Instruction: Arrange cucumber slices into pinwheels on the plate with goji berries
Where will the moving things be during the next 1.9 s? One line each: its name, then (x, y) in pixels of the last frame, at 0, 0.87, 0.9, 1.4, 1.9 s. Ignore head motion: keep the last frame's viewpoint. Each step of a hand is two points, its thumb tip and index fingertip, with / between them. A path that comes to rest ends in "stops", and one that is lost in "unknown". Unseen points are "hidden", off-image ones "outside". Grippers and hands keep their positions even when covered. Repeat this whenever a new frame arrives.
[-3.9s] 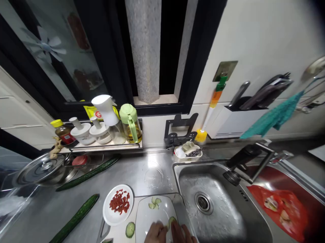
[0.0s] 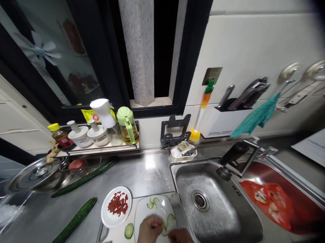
half-moon cucumber slice: (164, 225) (166, 219) stops
left hand: (162, 228)/(161, 225) (161, 215)/(165, 216) (161, 214)/(165, 216) (161, 212)/(165, 214) (160, 224)/(166, 213)

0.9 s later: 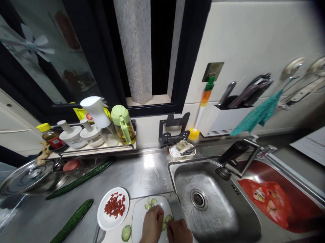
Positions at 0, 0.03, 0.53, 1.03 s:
left hand: (159, 216)/(163, 218) (159, 216)/(163, 217) (159, 213)/(163, 216) (158, 226)/(164, 213)

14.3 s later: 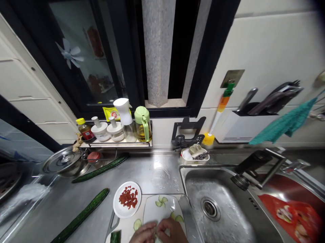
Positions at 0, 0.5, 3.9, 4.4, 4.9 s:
small stack of cucumber slices: (138, 225) hidden hidden (149, 239) (149, 227)
half-moon cucumber slice: (155, 232) (150, 223) (148, 222) stops
right hand: (161, 232)/(158, 233) (160, 217)/(156, 219) unknown

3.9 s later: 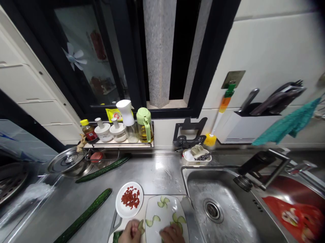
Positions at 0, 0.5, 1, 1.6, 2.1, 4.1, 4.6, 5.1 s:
small stack of cucumber slices: hidden (151, 239) (151, 227) (151, 217) stops

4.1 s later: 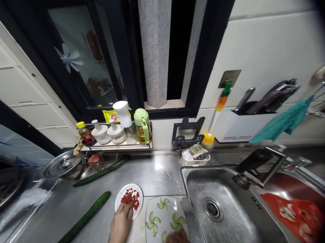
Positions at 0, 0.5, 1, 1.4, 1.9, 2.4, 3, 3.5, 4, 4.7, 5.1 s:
red goji berry: hidden hidden (149, 222) (155, 225) (155, 224) (155, 223) (155, 222) (163, 215) (164, 208) (165, 204) (165, 204)
left hand: (130, 207)/(133, 208) (134, 210)/(134, 217) (146, 222)/(148, 228) (149, 223)/(149, 230) (149, 221)/(150, 229) (149, 223)/(150, 230) (146, 223)/(149, 228) (159, 215)/(160, 219) (161, 208)/(162, 214) (160, 201)/(164, 207) (160, 201)/(163, 207)

